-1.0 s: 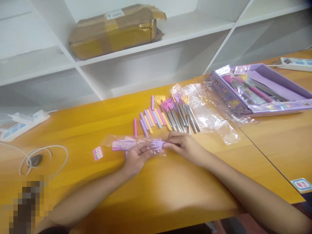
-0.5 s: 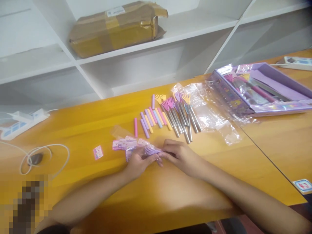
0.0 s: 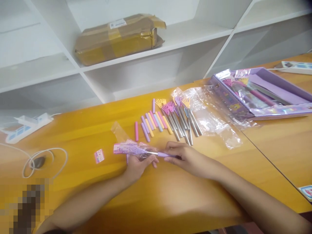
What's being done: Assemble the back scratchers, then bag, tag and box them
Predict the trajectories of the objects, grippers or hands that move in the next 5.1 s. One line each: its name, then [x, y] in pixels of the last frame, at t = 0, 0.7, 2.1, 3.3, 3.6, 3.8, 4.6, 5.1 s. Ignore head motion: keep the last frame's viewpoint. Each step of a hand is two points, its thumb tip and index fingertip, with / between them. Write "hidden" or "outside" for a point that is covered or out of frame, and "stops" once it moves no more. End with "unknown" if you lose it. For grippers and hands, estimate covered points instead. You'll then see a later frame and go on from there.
purple back scratcher: [153, 153] [143, 146] [133, 158] [138, 152] [142, 149] [145, 146] [144, 146] [145, 148]
clear plastic sleeve: [133, 146] [123, 139] [129, 159] [134, 152] [139, 148] [141, 145] stops
left hand: [154, 154]/[154, 152] [150, 150]/[149, 145] [163, 174]/[169, 189] [147, 154]/[152, 157] [153, 159]/[155, 152] [157, 161]/[155, 154] [159, 165]/[160, 159] [165, 173]/[163, 165]
right hand: [165, 158]/[160, 159] [168, 159]/[162, 155] [159, 181]/[154, 170] [172, 180]/[167, 179] [165, 175]/[163, 174] [161, 172]/[162, 170] [160, 168]/[160, 167] [160, 170]/[169, 163]

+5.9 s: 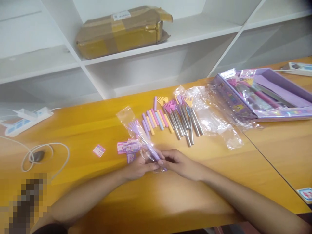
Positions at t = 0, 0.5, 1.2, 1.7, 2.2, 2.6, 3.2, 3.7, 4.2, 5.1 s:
purple back scratcher: [147, 144] [149, 149] [158, 144] [155, 148] [145, 166] [142, 174] [143, 178] [145, 179] [147, 183] [159, 193]
clear plastic sleeve: [142, 138] [145, 143] [156, 137] [152, 141] [144, 160] [143, 170] [143, 172] [146, 175] [148, 179] [158, 190]
pink paper tag: [146, 145] [146, 145] [146, 145] [146, 145] [146, 145] [146, 145] [148, 147] [153, 153] [153, 163] [157, 154]
left hand: [161, 165]/[163, 160] [162, 173]/[164, 156] [161, 167]/[154, 163] [160, 168]/[155, 165] [138, 135]/[134, 121] [136, 136]/[139, 136] [139, 145]/[140, 136] [140, 143]/[140, 141] [143, 141]/[143, 144] [143, 139]/[145, 146]
right hand: [158, 165]/[158, 168] [161, 168]/[168, 175] [160, 171]/[163, 174] [165, 168]/[164, 178] [153, 189]/[156, 190] [151, 152]/[149, 145] [152, 151]/[151, 143] [154, 154]/[156, 153] [153, 167]/[150, 169] [159, 156]/[155, 159]

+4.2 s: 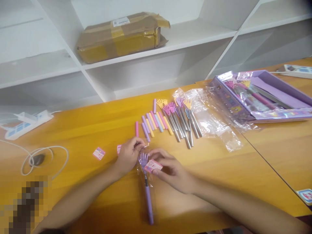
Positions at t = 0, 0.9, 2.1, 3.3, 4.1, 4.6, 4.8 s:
purple back scratcher: [147, 186] [160, 196] [164, 199] stops
clear plastic sleeve: [148, 182] [159, 193] [163, 195] stops
pink paper tag: [153, 166] [157, 157] [155, 148] [153, 152] stops
left hand: [143, 143]/[143, 147] [143, 142]/[145, 148] [150, 148]/[148, 142] [149, 147]/[149, 146] stops
right hand: [153, 169]/[150, 171] [160, 158]/[155, 161] [160, 150]/[157, 150] [158, 152]/[158, 150] [159, 154]/[159, 154] [159, 155]/[155, 153] [161, 154]/[154, 153]

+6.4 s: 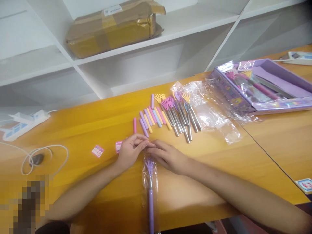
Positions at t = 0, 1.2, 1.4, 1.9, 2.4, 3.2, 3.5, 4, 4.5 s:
purple back scratcher: [151, 193] [155, 190] [154, 190] [152, 189] [149, 187] [141, 183] [142, 183] [147, 189] [157, 194]
clear plastic sleeve: [151, 190] [155, 185] [155, 185] [153, 184] [149, 183] [143, 180] [143, 179] [148, 185] [157, 189]
pink paper tag: [149, 149] [156, 147] [156, 147] [155, 146] [155, 147] [152, 145] [153, 145] [156, 147] [155, 152]
left hand: [148, 141]/[146, 142] [152, 148]/[151, 145] [151, 148]/[149, 142] [151, 147]/[148, 144] [150, 147]/[148, 145] [144, 144]/[149, 145] [149, 147]/[149, 148] [151, 152]/[147, 147] [155, 155]/[147, 153]
right hand: [153, 155]/[145, 152] [158, 141]/[156, 142] [158, 142]/[155, 142] [160, 144]/[156, 143] [160, 145]/[155, 144] [160, 151]/[155, 149] [159, 148]/[156, 144] [152, 151]/[160, 156] [151, 155]/[164, 159]

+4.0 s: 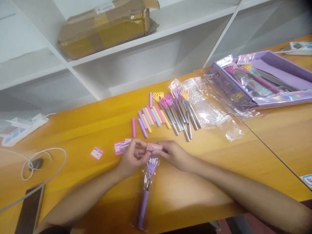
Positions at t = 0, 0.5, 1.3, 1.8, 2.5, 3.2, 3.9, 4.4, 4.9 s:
purple back scratcher: [147, 191] [156, 197] [155, 196] [156, 197] [162, 184] [183, 168] [256, 72] [248, 80] [248, 80]
clear plastic sleeve: [147, 187] [156, 192] [155, 192] [156, 192] [161, 179] [179, 160] [253, 69] [246, 76] [246, 76]
pink paper tag: [154, 148] [153, 153] [154, 153] [154, 153] [152, 142] [165, 129] [211, 86] [240, 60] [240, 60]
yellow-claw metal scratcher shaft: [192, 110] [192, 110] [192, 110] [192, 110] [192, 110] [192, 110] [192, 110] [192, 110] [198, 102]
left hand: [150, 152]/[145, 147] [154, 156]/[146, 153] [154, 155]/[147, 153] [153, 155]/[147, 152] [148, 146]/[145, 143] [133, 139]/[141, 140] [151, 157]/[152, 166] [152, 159]/[152, 167] [148, 150]/[152, 145]
right hand: [151, 151]/[159, 156] [150, 155]/[163, 159] [153, 158]/[162, 163] [159, 158]/[165, 162] [159, 142]/[163, 150] [184, 170]/[186, 169] [253, 66]/[261, 65] [193, 111]/[197, 114] [198, 112]/[203, 115]

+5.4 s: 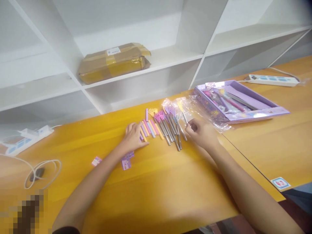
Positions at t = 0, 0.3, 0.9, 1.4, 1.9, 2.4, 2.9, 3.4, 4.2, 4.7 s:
yellow-claw metal scratcher shaft: [185, 117] [193, 116] [159, 155] [157, 152] [157, 154] [156, 156] [154, 153] [154, 154] [151, 156] [151, 156]
yellow handle grip: [143, 135] [144, 144] [137, 176] [138, 170] [138, 171] [138, 172] [136, 170] [135, 173] [126, 175] [126, 174]
left hand: [148, 144]/[144, 123] [148, 159]/[142, 129] [135, 181]/[144, 174] [135, 174]/[142, 166] [136, 172]/[142, 168] [136, 172]/[142, 168] [135, 172]/[140, 167] [134, 173]/[139, 168] [117, 171]/[122, 171] [113, 169]/[117, 169]
right hand: [188, 127]/[190, 129] [189, 125]/[191, 130] [163, 148]/[162, 155] [164, 146]/[161, 153] [162, 148]/[160, 156] [161, 153]/[158, 161] [163, 148]/[156, 151] [170, 137]/[170, 145] [165, 143]/[169, 151] [168, 140]/[170, 149]

